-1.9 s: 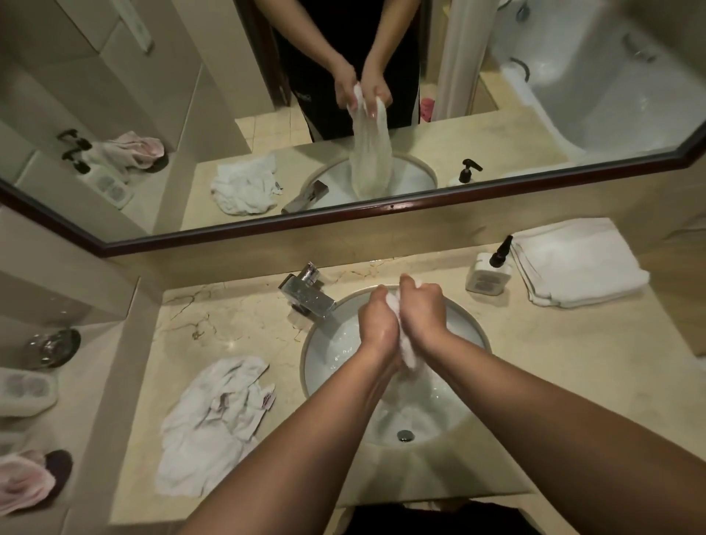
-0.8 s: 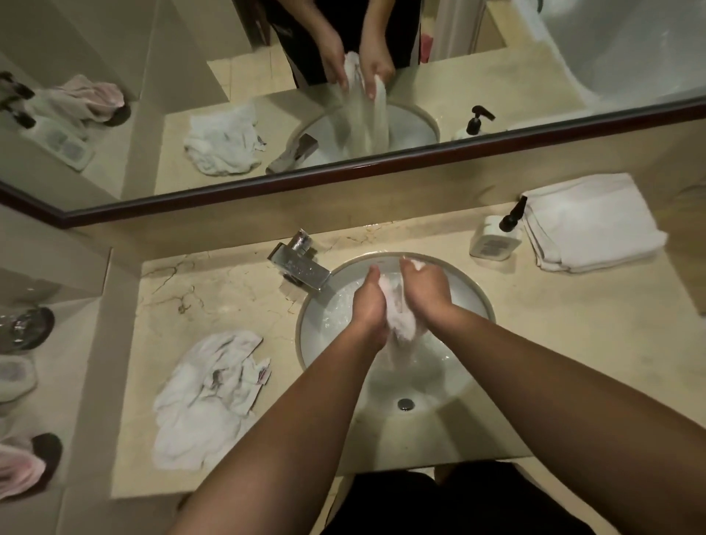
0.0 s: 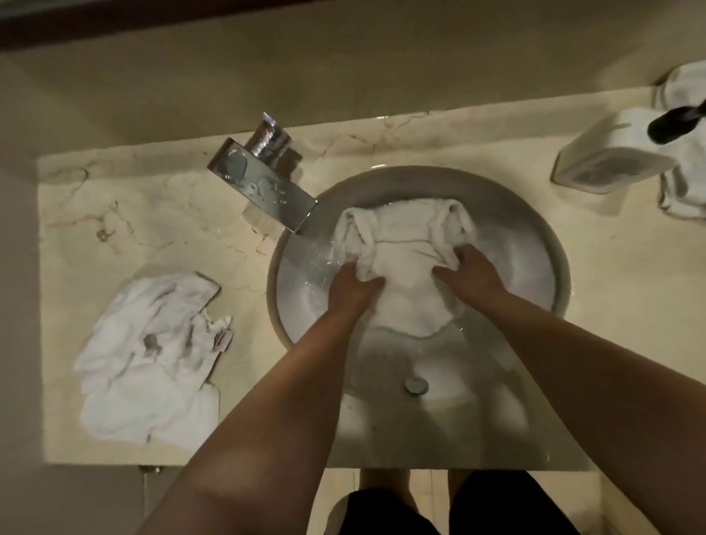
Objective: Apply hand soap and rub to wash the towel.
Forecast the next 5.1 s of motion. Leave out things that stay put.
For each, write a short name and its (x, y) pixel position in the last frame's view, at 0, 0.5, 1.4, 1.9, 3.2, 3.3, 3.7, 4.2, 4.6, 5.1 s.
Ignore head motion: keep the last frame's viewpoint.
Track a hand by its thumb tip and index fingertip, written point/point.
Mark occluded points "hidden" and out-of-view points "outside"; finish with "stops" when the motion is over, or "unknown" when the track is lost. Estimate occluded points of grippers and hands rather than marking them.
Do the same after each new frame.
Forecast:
white towel with flower emblem: (405, 265) (408, 275) (404, 327) (381, 362) (409, 317) (386, 332) (424, 354) (403, 366) (432, 294) (416, 277)
left hand: (388, 276)/(361, 267) (368, 276)/(374, 280) (372, 232)/(399, 263) (362, 227)/(386, 253) (390, 208)/(424, 233) (371, 209)/(392, 248) (417, 204)/(431, 252) (392, 206)/(415, 247) (410, 217)/(422, 243) (388, 274)/(368, 256)
right hand: (432, 269)/(453, 258) (449, 271)/(448, 278) (399, 256)/(392, 307) (379, 241)/(373, 322) (423, 169)/(417, 270) (370, 215)/(373, 300) (415, 180)/(408, 276) (414, 200)/(391, 279) (449, 212)/(435, 260) (453, 264)/(457, 250)

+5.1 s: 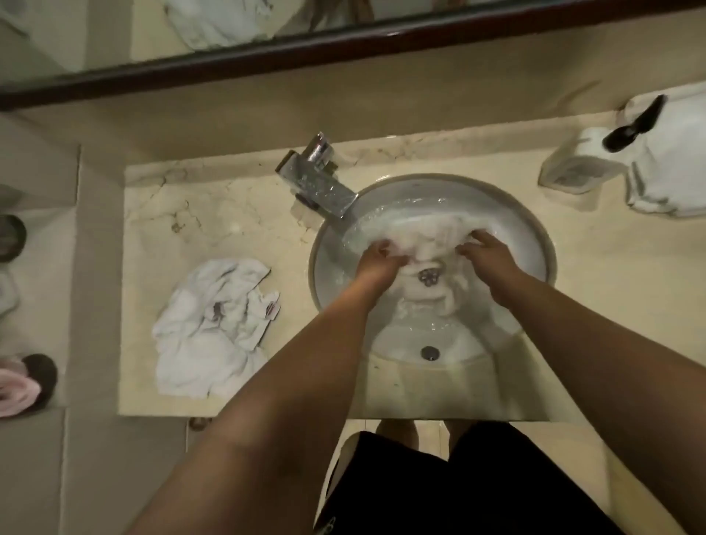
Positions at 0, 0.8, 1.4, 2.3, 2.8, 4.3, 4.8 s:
white towel with flower emblem: (428, 263) (421, 264) (425, 272) (440, 251) (423, 122) (413, 238) (422, 275)
left hand: (406, 259)/(389, 247) (393, 265)/(387, 275) (376, 238)/(374, 247) (459, 188)/(459, 194) outside (421, 269)/(403, 241) (393, 285)/(396, 268)
right hand: (457, 250)/(460, 241) (422, 277)/(450, 281) (459, 257)/(463, 261) (470, 210)/(475, 186) (391, 262)/(402, 221) (425, 225)/(409, 215) (465, 276)/(464, 270)

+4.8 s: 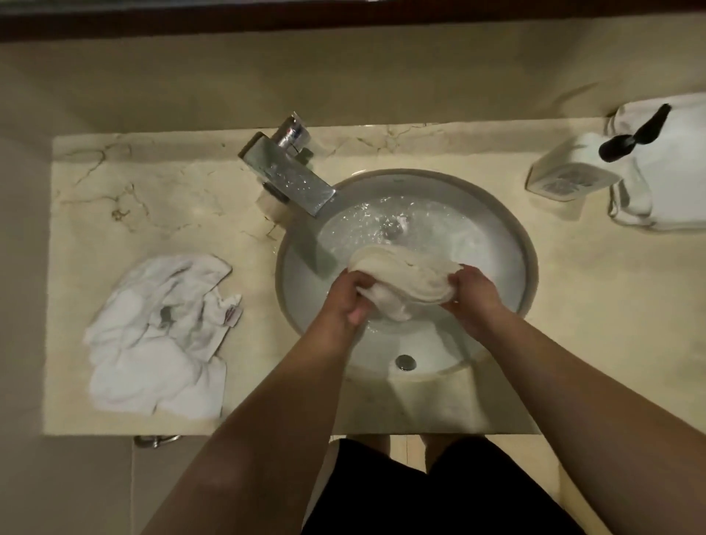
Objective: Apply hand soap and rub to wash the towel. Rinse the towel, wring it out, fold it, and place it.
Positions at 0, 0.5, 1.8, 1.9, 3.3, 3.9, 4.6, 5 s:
white towel with flower emblem: (404, 278) (398, 300) (380, 285) (377, 288) (385, 285) (383, 280) (374, 268) (373, 259)
left hand: (373, 288)/(376, 268) (389, 266)/(379, 252) (352, 269)/(357, 247) (345, 271)/(349, 249) (374, 266)/(368, 251) (364, 223)/(358, 226) (359, 246)/(353, 259) (380, 258)/(367, 236)
right hand: (450, 281)/(448, 274) (408, 257)/(411, 252) (349, 177)/(349, 188) (320, 142)/(322, 157) (377, 280)/(396, 252) (374, 229)/(389, 232) (372, 281)/(390, 271) (370, 263)/(385, 236)

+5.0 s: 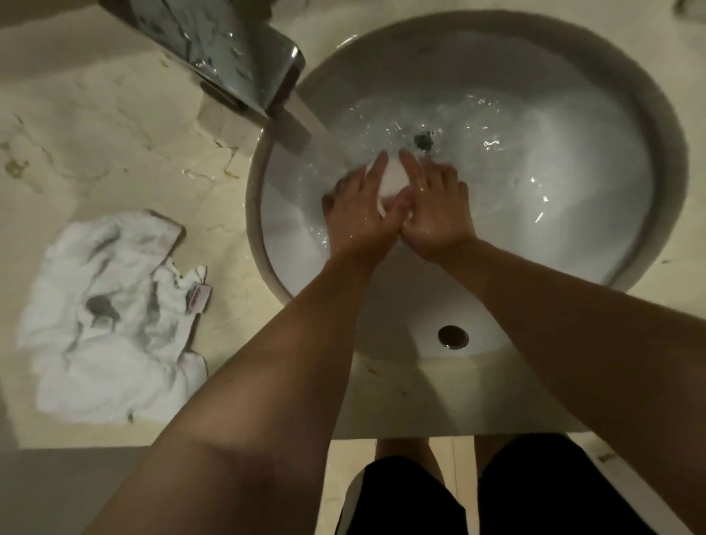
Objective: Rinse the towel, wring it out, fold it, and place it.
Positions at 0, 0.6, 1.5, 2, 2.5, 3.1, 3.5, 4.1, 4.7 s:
white towel with flower emblem: (394, 190) (397, 196) (404, 211) (405, 192) (405, 187) (404, 231) (406, 209) (400, 190) (449, 216)
left hand: (404, 187)/(382, 156) (369, 145)/(371, 167) (400, 191)/(386, 171) (390, 144)/(388, 165) (393, 115)/(392, 155) (396, 198)/(379, 184) (386, 175)/(388, 176) (389, 128)/(377, 159) (416, 157)/(427, 171)
right hand: (390, 197)/(408, 152) (416, 132)/(411, 163) (410, 193)/(421, 158) (417, 147)/(422, 165) (419, 126)/(418, 148) (420, 217)/(427, 183) (411, 177)/(414, 176) (402, 130)/(411, 153) (436, 188)/(452, 182)

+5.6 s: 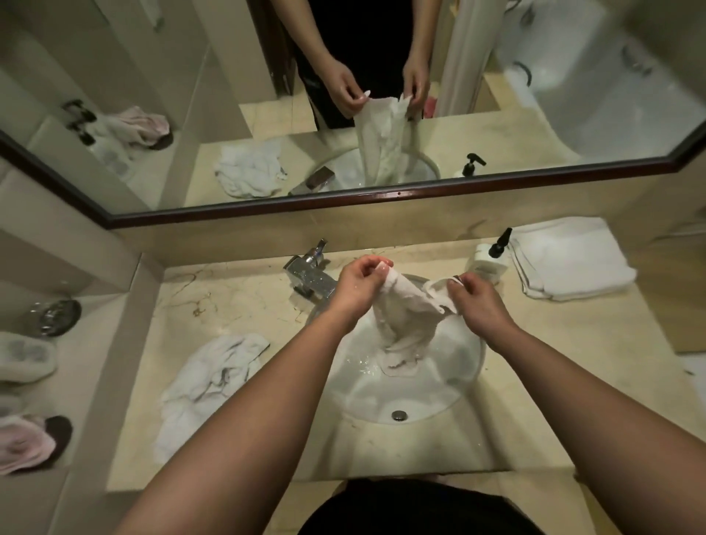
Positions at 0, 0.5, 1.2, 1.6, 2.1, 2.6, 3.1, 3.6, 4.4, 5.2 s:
white towel with flower emblem: (406, 320) (429, 317) (413, 342) (398, 329) (393, 340) (402, 330) (401, 333) (405, 334) (416, 321) (406, 320)
left hand: (384, 264)/(392, 265) (382, 237)/(390, 241) (342, 307)/(346, 307) (351, 319)/(343, 314) (381, 364)/(374, 372) (363, 319)/(365, 326) (370, 328)/(373, 330) (378, 307)/(353, 314) (397, 306)/(399, 304) (336, 309)/(344, 316)
right hand: (450, 282)/(452, 297) (474, 261)/(463, 253) (468, 301)/(466, 315) (441, 297)/(453, 293) (434, 347)/(446, 348) (434, 310)/(428, 317) (430, 319)/(427, 319) (437, 300)/(431, 303) (425, 270)/(416, 269) (438, 267)/(438, 268)

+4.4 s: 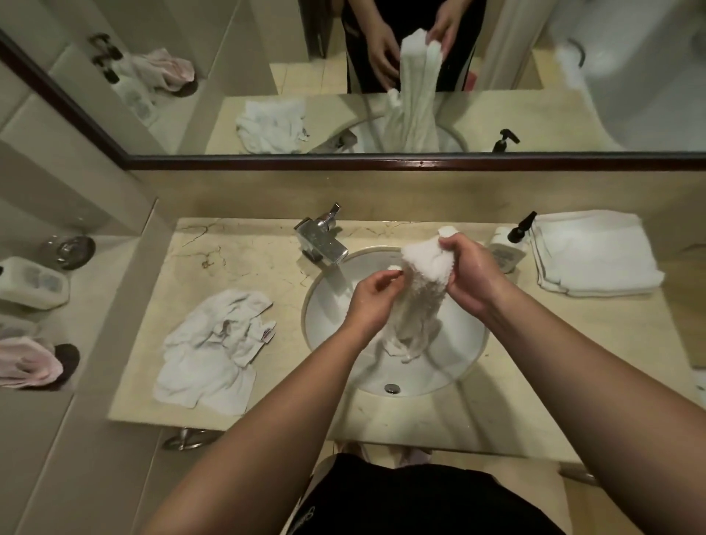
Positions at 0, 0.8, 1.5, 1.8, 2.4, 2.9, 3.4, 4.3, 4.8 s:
white towel with flower emblem: (419, 296) (410, 294) (403, 304) (404, 306) (409, 248) (400, 327) (390, 317) (385, 325) (389, 323)
left hand: (402, 278)/(405, 276) (341, 275)/(348, 282) (324, 252)/(314, 257) (356, 281)/(346, 274) (350, 212)/(345, 218) (341, 309)/(336, 316) (363, 312)/(364, 299) (362, 326)/(357, 313) (361, 327)/(356, 310)
right hand: (436, 244)/(427, 242) (450, 244)/(450, 245) (492, 278)/(489, 279) (455, 315)/(463, 301) (473, 223)/(475, 238) (448, 318)/(455, 335) (408, 310)/(413, 297) (385, 311)/(404, 298) (380, 309)/(400, 294)

